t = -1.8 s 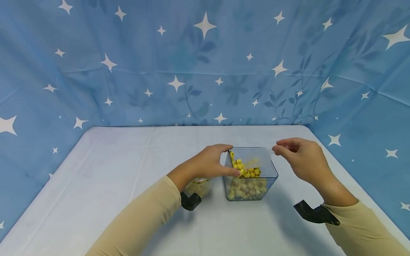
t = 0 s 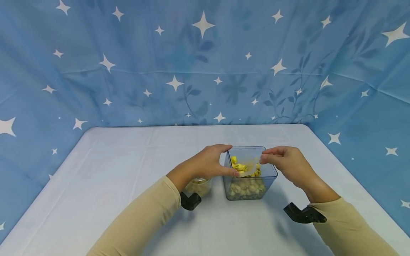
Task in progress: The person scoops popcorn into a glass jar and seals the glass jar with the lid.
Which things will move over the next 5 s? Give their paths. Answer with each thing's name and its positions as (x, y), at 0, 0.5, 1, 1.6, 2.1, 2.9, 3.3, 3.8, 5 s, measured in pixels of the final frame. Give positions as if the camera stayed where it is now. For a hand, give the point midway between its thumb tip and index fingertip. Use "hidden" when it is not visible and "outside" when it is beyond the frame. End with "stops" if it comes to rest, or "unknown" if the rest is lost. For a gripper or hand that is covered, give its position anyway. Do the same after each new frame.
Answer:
translucent plastic scoop: (248, 167) (249, 163) (250, 157) (251, 157) (253, 156) (258, 154) (259, 152) (247, 151) (223, 157)
scoopful of yellow popcorn: (240, 166) (239, 162) (240, 155) (242, 156) (245, 157) (248, 155) (249, 152) (238, 151) (203, 168)
right hand: (265, 156) (271, 150) (276, 148) (276, 148) (280, 146) (282, 145) (284, 143) (276, 141) (249, 142)

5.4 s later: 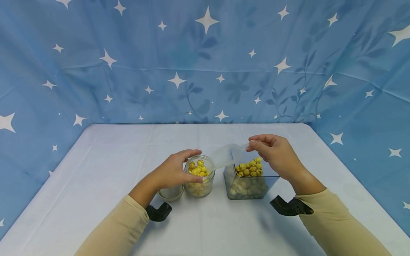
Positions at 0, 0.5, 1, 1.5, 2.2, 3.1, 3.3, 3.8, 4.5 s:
translucent plastic scoop: (226, 156) (229, 155) (248, 152) (261, 151) (252, 160) (252, 168) stops
right hand: (252, 142) (257, 141) (277, 139) (290, 141) (280, 150) (282, 144) (278, 141) (270, 137) (220, 154)

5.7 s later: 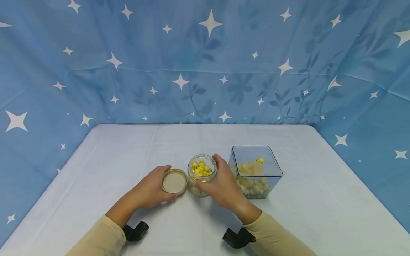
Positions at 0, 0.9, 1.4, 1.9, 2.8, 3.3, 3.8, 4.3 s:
round beige jar lid: (174, 182) (174, 166) (192, 160) (206, 163) (205, 164) stops
left hand: (175, 181) (177, 165) (198, 158) (214, 162) (212, 162) (210, 162) stops

